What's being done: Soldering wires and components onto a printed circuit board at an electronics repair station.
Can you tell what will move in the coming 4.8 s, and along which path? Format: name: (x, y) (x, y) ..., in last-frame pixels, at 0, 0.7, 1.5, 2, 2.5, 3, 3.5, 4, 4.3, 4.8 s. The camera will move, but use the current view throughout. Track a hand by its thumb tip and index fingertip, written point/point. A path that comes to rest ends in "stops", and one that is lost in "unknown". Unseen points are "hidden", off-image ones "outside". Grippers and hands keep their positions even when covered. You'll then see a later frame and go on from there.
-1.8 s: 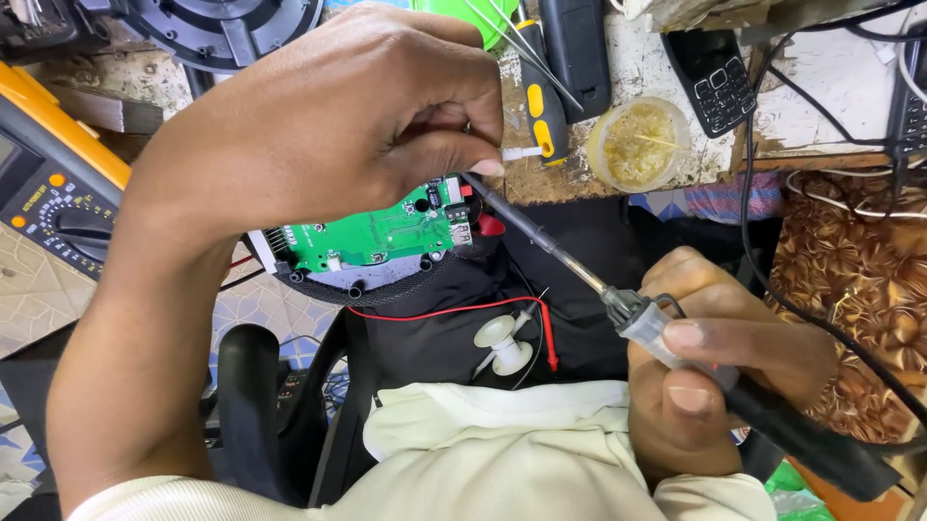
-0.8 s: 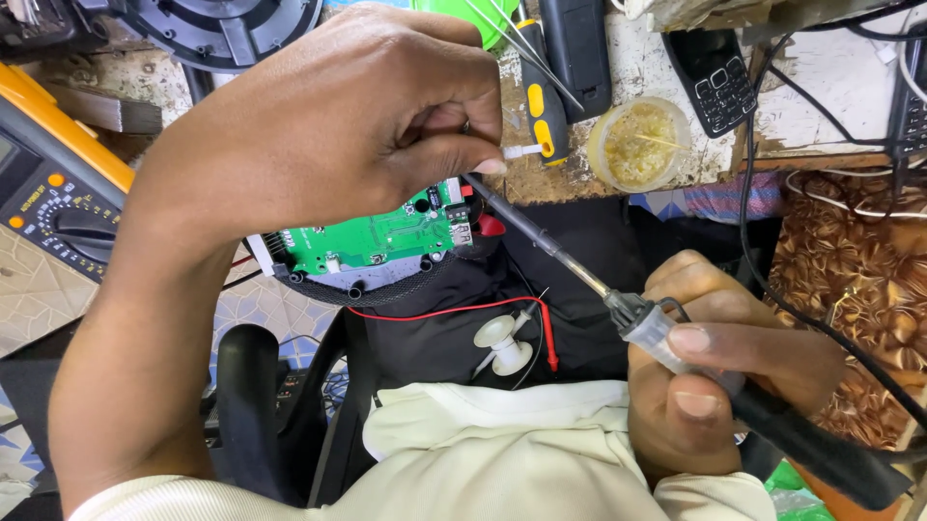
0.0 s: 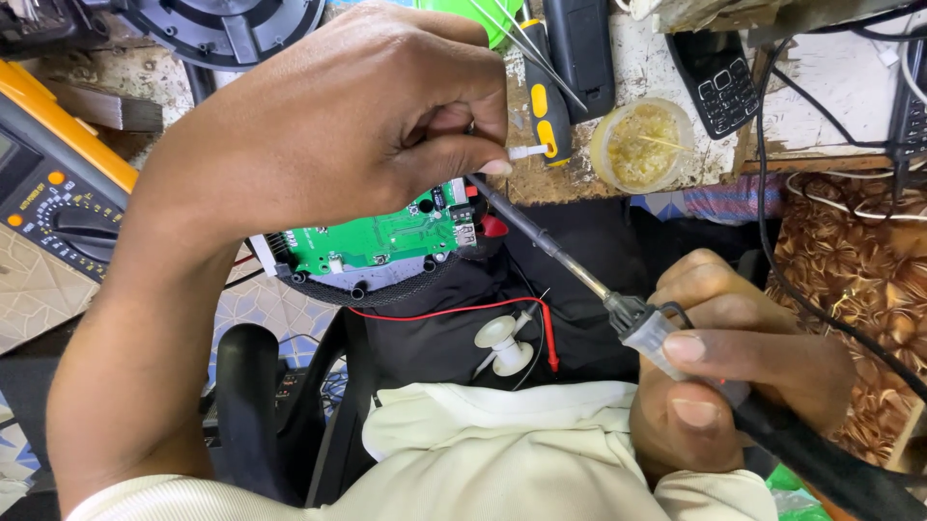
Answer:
soldering iron: (643, 327) (639, 329) (674, 358) (699, 374) (713, 368) (749, 344) outside hidden outside (754, 374)
green circuit board: (368, 230) (369, 230) (368, 231) (375, 231) (389, 238) (383, 236) (374, 245) (374, 237) (371, 243) (368, 235)
left hand: (495, 155)/(473, 162) (496, 156)/(473, 158) (506, 158)/(479, 163) (498, 136)/(460, 156) (482, 127)/(445, 149) (503, 134)/(464, 154) (505, 138)/(452, 151) (505, 134)/(443, 152) (511, 139)/(456, 147) (517, 182)/(487, 179)
right hand: (689, 392)/(683, 346) (696, 395)/(691, 350) (742, 434)/(729, 383) (781, 458)/(743, 401) (798, 442)/(782, 390) (838, 406)/(811, 351) outside/(810, 419) outside (923, 419)/outside (832, 458)/(801, 388)

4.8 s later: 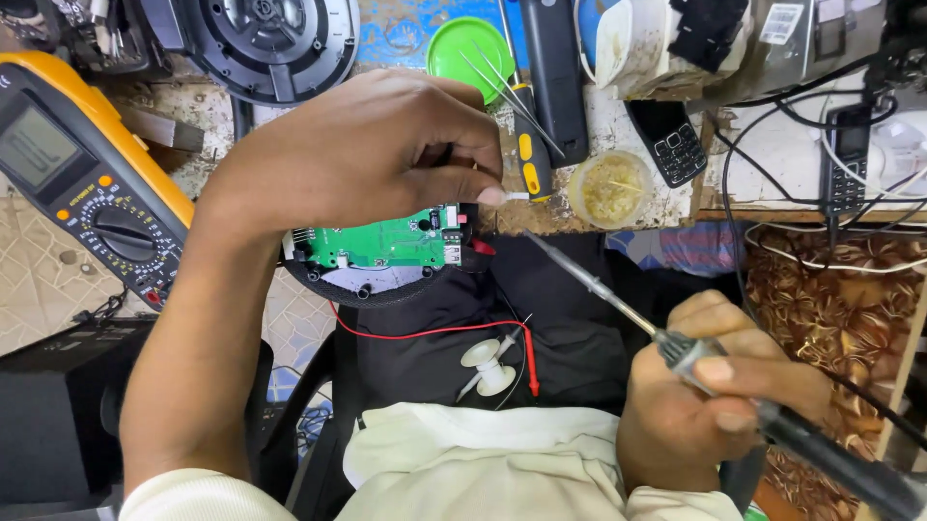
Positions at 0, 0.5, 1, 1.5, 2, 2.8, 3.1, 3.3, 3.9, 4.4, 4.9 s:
soldering iron: (687, 356) (622, 327) (624, 328) (611, 327) (613, 332) (607, 333) (620, 337) (617, 338) (604, 338) (603, 341) (599, 347)
left hand: (500, 197)/(477, 196) (499, 194)/(479, 194) (493, 192)/(456, 192) (491, 195)/(461, 193) (492, 190)/(454, 193) (499, 183)/(430, 178) (498, 183)/(430, 178) (499, 184)/(429, 182) (469, 176)/(421, 178) stops
right hand: (739, 411)/(726, 371) (658, 385)/(648, 348) (661, 395)/(658, 353) (630, 388)/(645, 356) (639, 400)/(642, 356) (630, 394)/(626, 357) (649, 411)/(634, 358) (640, 411)/(626, 361) (629, 407)/(624, 368) (631, 414)/(622, 371) (619, 411)/(610, 373)

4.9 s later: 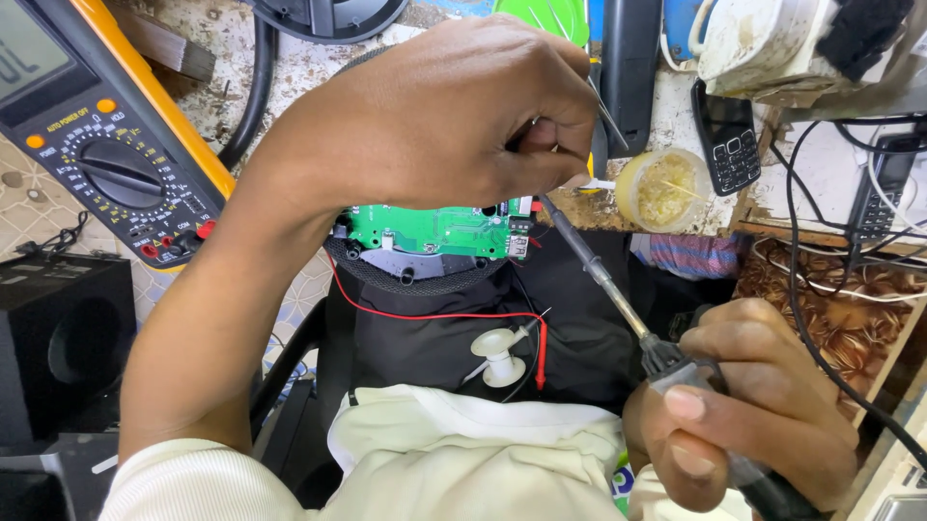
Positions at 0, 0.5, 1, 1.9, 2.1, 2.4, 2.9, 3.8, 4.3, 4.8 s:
soldering iron: (669, 369) (669, 368) (670, 369) (669, 370) (684, 389) (718, 423) (752, 459) (752, 441) (775, 424) (761, 424)
green circuit board: (430, 220) (431, 221) (432, 221) (430, 223) (428, 223) (425, 222) (434, 234) (430, 219) (424, 224) (377, 222)
left hand: (554, 162)/(504, 155) (561, 167)/(506, 159) (566, 169)/(512, 162) (563, 167)/(510, 163) (555, 166)/(505, 156) (548, 164)/(506, 164) (587, 183)/(582, 170) (525, 255)/(505, 203) (532, 288)/(512, 271) (411, 346)/(430, 333)
right hand: (694, 444)/(674, 397) (696, 438)/(674, 399) (697, 441)/(674, 396) (688, 438)/(668, 395) (718, 480)/(688, 416) (782, 500)/(758, 457) outside/(788, 491) (804, 485)/(783, 454) (838, 472)/(812, 441) (820, 471)/(799, 441)

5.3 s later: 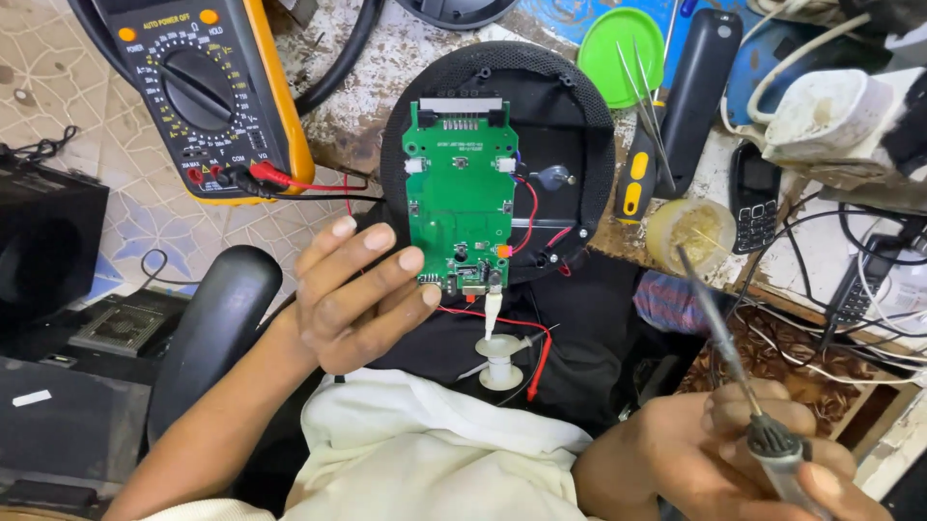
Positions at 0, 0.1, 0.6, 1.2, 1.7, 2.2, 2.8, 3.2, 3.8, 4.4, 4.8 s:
soldering iron: (775, 446) (762, 425) (623, 327) (602, 302) (604, 306) (615, 322) (599, 311) (605, 324) (601, 327) (596, 325) (603, 341)
green circuit board: (461, 200) (467, 196) (490, 199) (492, 200) (493, 203) (491, 203) (483, 193) (481, 183) (474, 183) (473, 187) (466, 189)
left hand: (424, 285)/(433, 296) (425, 281)/(433, 289) (433, 276)/(432, 285) (447, 286)/(452, 288) (448, 297)/(463, 296) (446, 301)/(465, 293) (437, 264)/(437, 239) (470, 232)/(484, 199) (480, 220)/(477, 211) (453, 250)/(481, 241) (445, 269)/(482, 264)
right hand: (803, 509)/(774, 447) (779, 415)/(776, 497) (594, 362)/(610, 355) (495, 326)/(570, 318) (506, 328)/(570, 310) (546, 338)/(539, 307) (499, 329)/(569, 325) (507, 338)/(573, 338) (513, 325)/(559, 322) (508, 340)/(566, 341) (525, 359)/(573, 352)

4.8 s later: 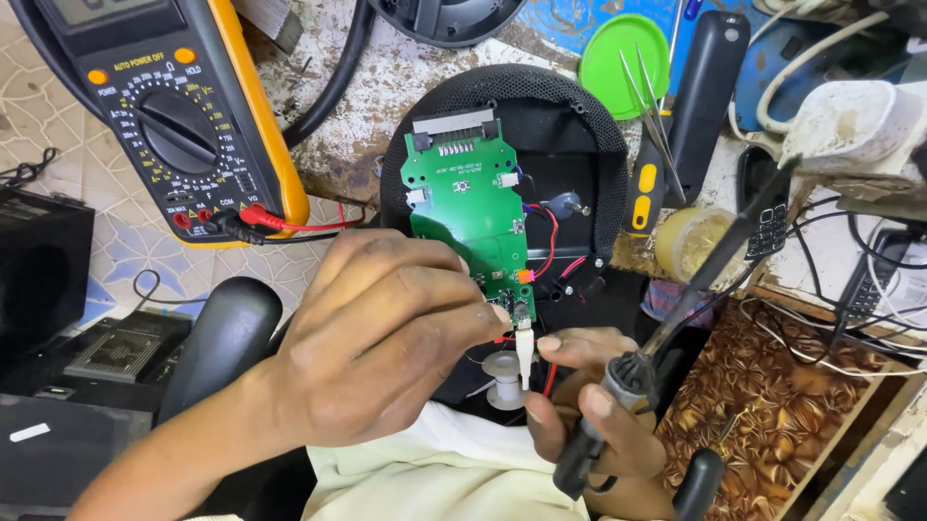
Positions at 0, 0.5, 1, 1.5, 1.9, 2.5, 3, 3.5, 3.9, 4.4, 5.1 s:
soldering iron: (627, 379) (603, 316) (623, 320) (608, 358) (666, 434) (737, 503) outside outside outside (759, 498) (641, 475)
green circuit board: (472, 221) (469, 209) (469, 206) (463, 200) (465, 210) (459, 210) (461, 229) stops
white solder wire spool with yellow label: (505, 381) (505, 381) (505, 381) (505, 381) (505, 381) (505, 381) (505, 381) (523, 399) outside (404, 504) outside
left hand: (462, 329)/(499, 316) (468, 349)/(495, 323) (478, 334)/(487, 309) (537, 400)/(532, 381) (546, 422)/(537, 418) (537, 424)/(536, 410) outside/(520, 516) (517, 408)/(543, 402) outside outside/(481, 513) (534, 516)/(521, 463)
right hand: (543, 397)/(598, 397) (514, 333)/(555, 348) (539, 335)/(589, 350) (524, 355)/(572, 386) (572, 426)/(630, 465) (661, 487)/outside outside outside outside outside (579, 498)/(621, 500)

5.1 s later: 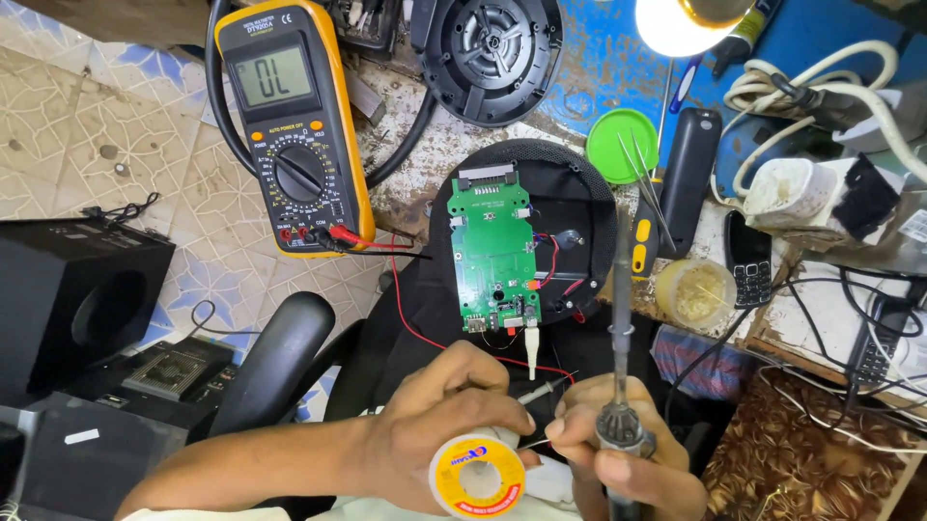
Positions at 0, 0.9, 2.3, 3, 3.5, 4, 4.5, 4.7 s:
soldering iron: (621, 431) (711, 353) (667, 335) (661, 334) (664, 335) (662, 337) (665, 340) (670, 344)
white solder wire spool with yellow label: (478, 473) (416, 343) (407, 343) (405, 343) (403, 349) (387, 365) (405, 365) (415, 362)
left hand: (534, 462)/(526, 418) (456, 313)/(450, 292) (435, 319)/(434, 297) (432, 317)/(433, 298) (437, 319)/(434, 301) (459, 328)/(422, 317) (492, 346)/(453, 305) (492, 328)/(462, 300)
right hand: (573, 457)/(602, 443) (765, 378)/(743, 353) (735, 342)/(700, 342) (725, 340)/(684, 336) (728, 342)/(690, 342) (727, 344)/(676, 338) (731, 349)/(686, 335) (740, 354)/(693, 341)

